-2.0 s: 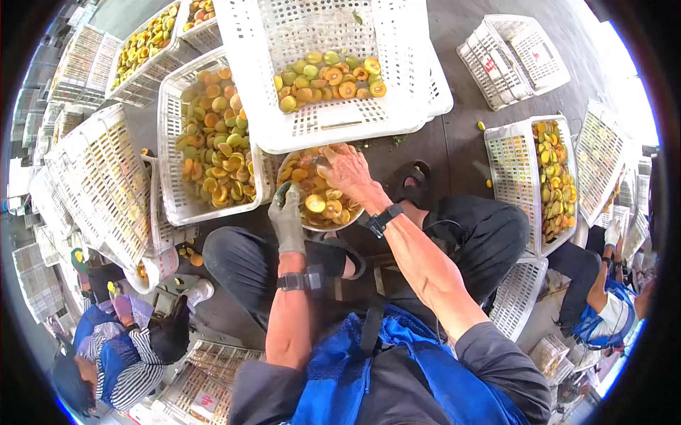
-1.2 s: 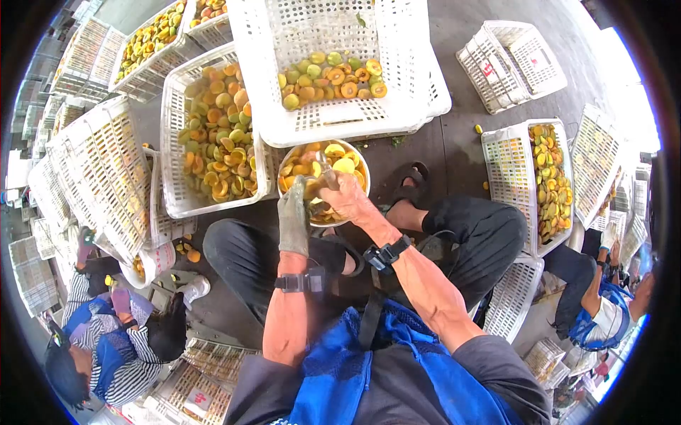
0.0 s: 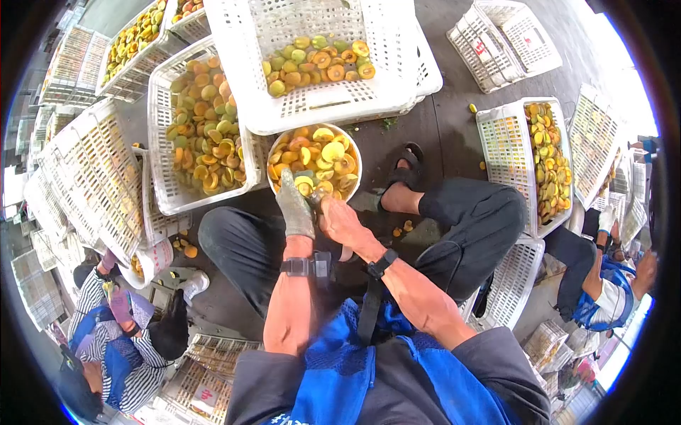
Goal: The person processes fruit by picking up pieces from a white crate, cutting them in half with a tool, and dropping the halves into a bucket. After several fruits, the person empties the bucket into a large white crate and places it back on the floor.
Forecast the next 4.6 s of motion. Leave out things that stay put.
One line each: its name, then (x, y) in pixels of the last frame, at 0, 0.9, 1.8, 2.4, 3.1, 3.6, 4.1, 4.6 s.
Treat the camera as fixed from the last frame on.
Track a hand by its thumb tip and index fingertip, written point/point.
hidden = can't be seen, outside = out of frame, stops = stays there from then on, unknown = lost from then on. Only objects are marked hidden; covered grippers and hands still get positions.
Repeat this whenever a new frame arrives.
metal pitting knife: (316, 198) (323, 199) (315, 201) (338, 180) (329, 155) (322, 187) (317, 198) (318, 190)
yellow peach half: (304, 187) (315, 184) (285, 174) hidden hidden hidden hidden hidden
left hand: (284, 169)/(301, 167) (297, 158)/(321, 172) (269, 144)/(288, 155) (284, 144)/(278, 139) (300, 158)/(302, 156) (279, 159)/(294, 154) (284, 160)/(307, 174) (291, 150)/(312, 168)
right hand: (327, 216)/(325, 207) (316, 210)/(307, 194) (316, 227)/(322, 225) (328, 196)/(337, 205) (317, 167)/(319, 170) (328, 198)/(335, 199) (319, 214)/(323, 210) (313, 209)/(308, 207)

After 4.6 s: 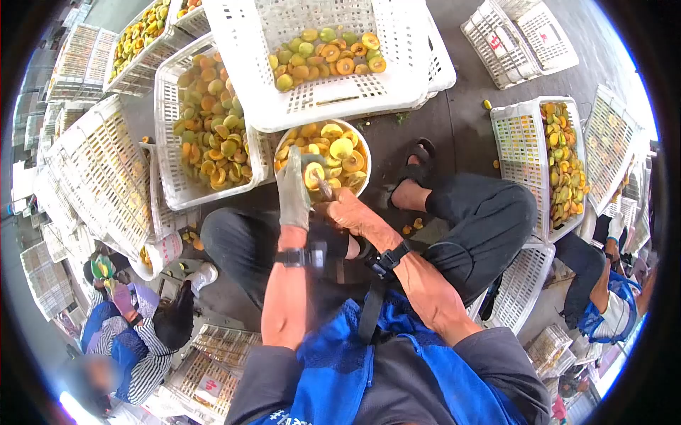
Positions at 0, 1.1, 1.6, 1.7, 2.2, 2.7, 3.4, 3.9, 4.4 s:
metal pitting knife: (325, 189) (320, 198) (347, 175) (347, 173) (353, 168) (352, 150) (328, 189) (331, 192) (363, 164)
yellow peach half: hidden hidden hidden hidden hidden (328, 161) (315, 178) (267, 171) hidden
left hand: (296, 148)/(318, 166) (311, 152)/(321, 172) (173, 161)/(179, 153) (196, 153)/(199, 148) (315, 152)/(311, 143) (321, 159)/(323, 140) (292, 152)/(316, 164) (245, 146)/(270, 156) (289, 136)/(283, 137)
right hand: (318, 208)/(313, 206) (316, 222)/(323, 218) (337, 197)/(346, 201) (339, 193)/(348, 198) (348, 187)/(345, 188) (337, 171)/(335, 174) (333, 206)/(337, 201) (330, 212)/(333, 213) (355, 179)/(359, 187)

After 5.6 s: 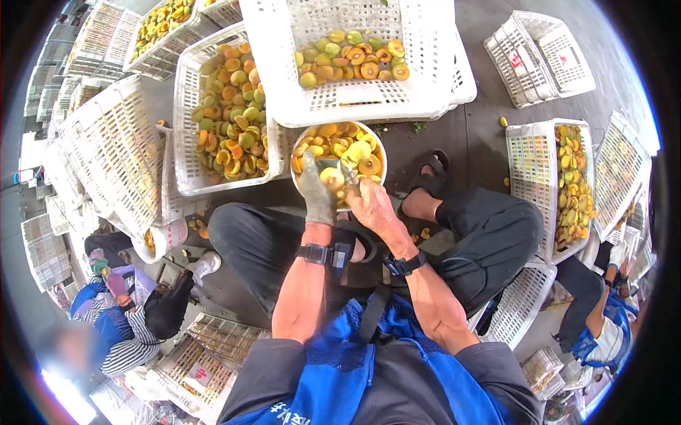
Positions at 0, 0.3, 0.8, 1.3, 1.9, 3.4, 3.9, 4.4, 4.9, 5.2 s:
metal pitting knife: (349, 176) (344, 185) (331, 195) (334, 192) (387, 166) (342, 177) (337, 182) (336, 186) (334, 188) (341, 182)
yellow peach half: (332, 178) (332, 177) (325, 176) (302, 164) hidden hidden hidden hidden hidden hidden
yellow peach half: hidden hidden hidden hidden hidden (335, 160) (329, 166) (332, 172) (335, 169) (314, 155)
left hand: (308, 153)/(317, 145) (308, 153)/(326, 156) (315, 146)/(329, 165) (289, 136)/(304, 152) (356, 144)/(344, 133) (320, 136)/(336, 142) (312, 144)/(329, 147) (328, 147)/(338, 163) (332, 136)/(343, 152) (302, 127)/(318, 135)
right hand: (350, 195)/(358, 190) (346, 206)/(349, 204) (323, 212)/(326, 214) (331, 210)/(334, 210) (377, 176)/(378, 182) (344, 189)/(343, 189) (340, 194)/(341, 191) (333, 202)/(334, 196) (324, 207)/(327, 207) (334, 198)/(337, 202)

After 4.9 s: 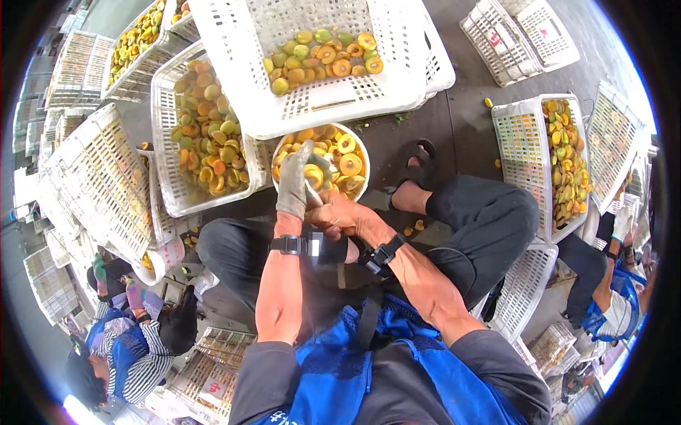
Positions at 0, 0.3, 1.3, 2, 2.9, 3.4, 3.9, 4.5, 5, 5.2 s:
metal pitting knife: (314, 195) (321, 188) (368, 156) (356, 170) (386, 204) (408, 193) (426, 194) (415, 194) (372, 182) (365, 180)
yellow peach half: (313, 176) (291, 164) hidden hidden hidden hidden hidden hidden hidden hidden
left hand: (306, 143)/(319, 158) (275, 138)/(292, 144) (336, 164)/(328, 153) (310, 176)/(318, 172) outside unknown
right hand: (306, 216)/(310, 216) (316, 205)/(321, 209) (360, 172)/(362, 177) (335, 186)/(334, 189) (370, 226)/(366, 221) (395, 222)/(384, 208) (409, 217)/(404, 212) (399, 230)/(415, 227) (375, 222)/(388, 204) (369, 215)/(381, 196)

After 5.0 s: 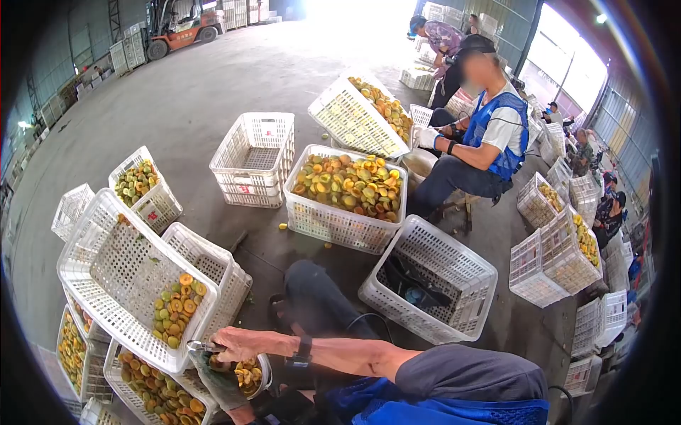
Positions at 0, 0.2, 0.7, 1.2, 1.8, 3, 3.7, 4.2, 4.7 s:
metal pitting knife: (203, 346) (208, 348) (210, 351) (215, 353) (226, 357) (227, 356) (227, 363) (232, 378) (224, 372)
yellow peach half: hidden hidden hidden hidden (214, 366) (212, 364) (215, 364) (223, 373) (199, 384)
left hand: (203, 360)/(200, 346) (204, 357)/(203, 346) (224, 358)/(217, 345) (224, 362)/(218, 350) (198, 366)/(199, 356) (189, 367)/(190, 355) (188, 369)/(203, 353) (200, 362)/(222, 365) (178, 383)/(191, 374)
right hand: (222, 360)/(223, 349) (224, 360)/(225, 349) (228, 358)/(229, 346) (226, 360)/(228, 351) (235, 362)/(241, 356) (237, 360)/(243, 358) (241, 366)/(243, 362) (243, 391)/(246, 390) (230, 383)/(230, 381)

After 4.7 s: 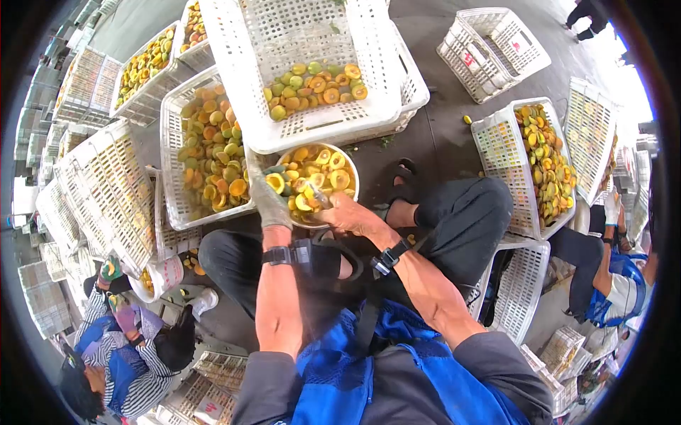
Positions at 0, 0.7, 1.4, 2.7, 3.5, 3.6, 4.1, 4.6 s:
metal pitting knife: (319, 197) (353, 179) (368, 168) (333, 181) (319, 206) (320, 205) (346, 182) (368, 169)
left hand: (252, 164)/(277, 166) (305, 183)/(300, 178) (343, 160)/(329, 157) (302, 167)/(313, 163) (302, 165)/(321, 177) (303, 162)/(321, 175) (225, 156)/(228, 158) (346, 184)/(337, 168)
right hand: (314, 214)/(313, 209) (342, 187)/(349, 193) (358, 181)/(366, 189) (333, 197)/(337, 196) (319, 226)/(325, 227) (318, 227)/(325, 227) (340, 198)/(342, 203) (361, 183)/(364, 191)

